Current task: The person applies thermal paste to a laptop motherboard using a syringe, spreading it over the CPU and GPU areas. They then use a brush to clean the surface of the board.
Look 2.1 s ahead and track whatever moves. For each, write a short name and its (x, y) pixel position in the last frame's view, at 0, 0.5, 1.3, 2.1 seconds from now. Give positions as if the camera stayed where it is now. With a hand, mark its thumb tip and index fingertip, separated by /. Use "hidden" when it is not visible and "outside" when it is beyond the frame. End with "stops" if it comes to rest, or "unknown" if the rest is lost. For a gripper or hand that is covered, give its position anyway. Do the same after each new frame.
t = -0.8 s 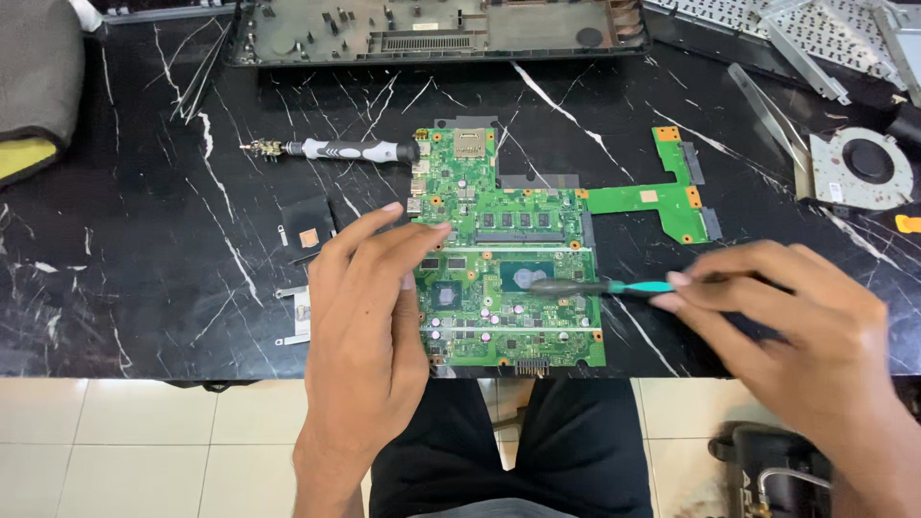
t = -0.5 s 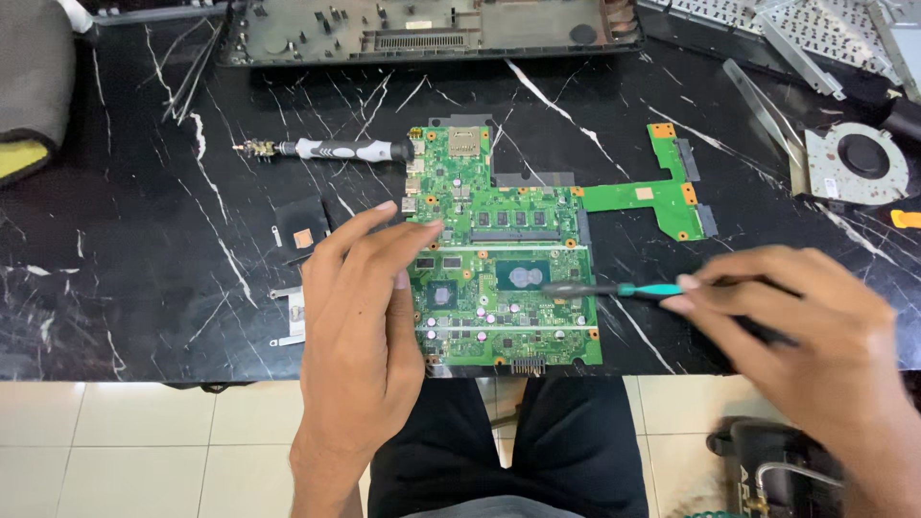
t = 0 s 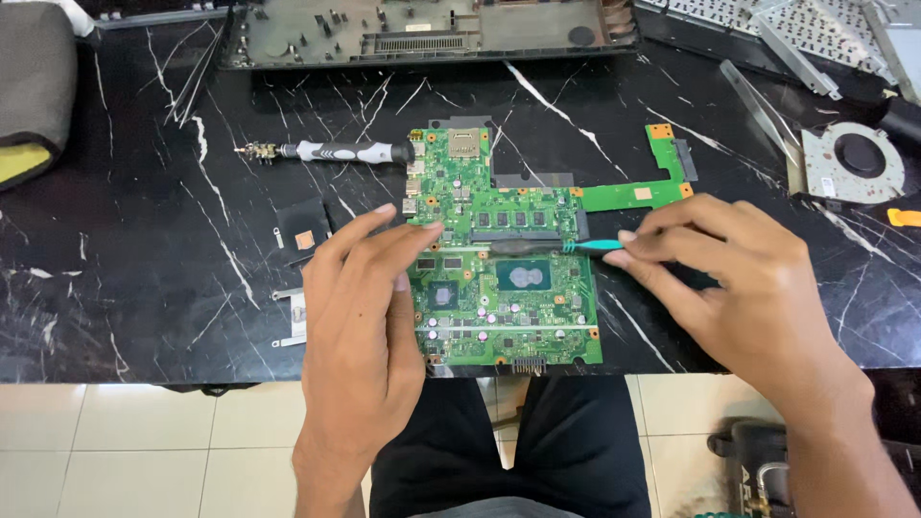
small brush with teal and black handle: (558, 246) (534, 254) (524, 266) (529, 256)
right hand: (609, 266)/(627, 265) (589, 262)/(604, 260) (579, 278)/(595, 274) (581, 278)/(594, 273)

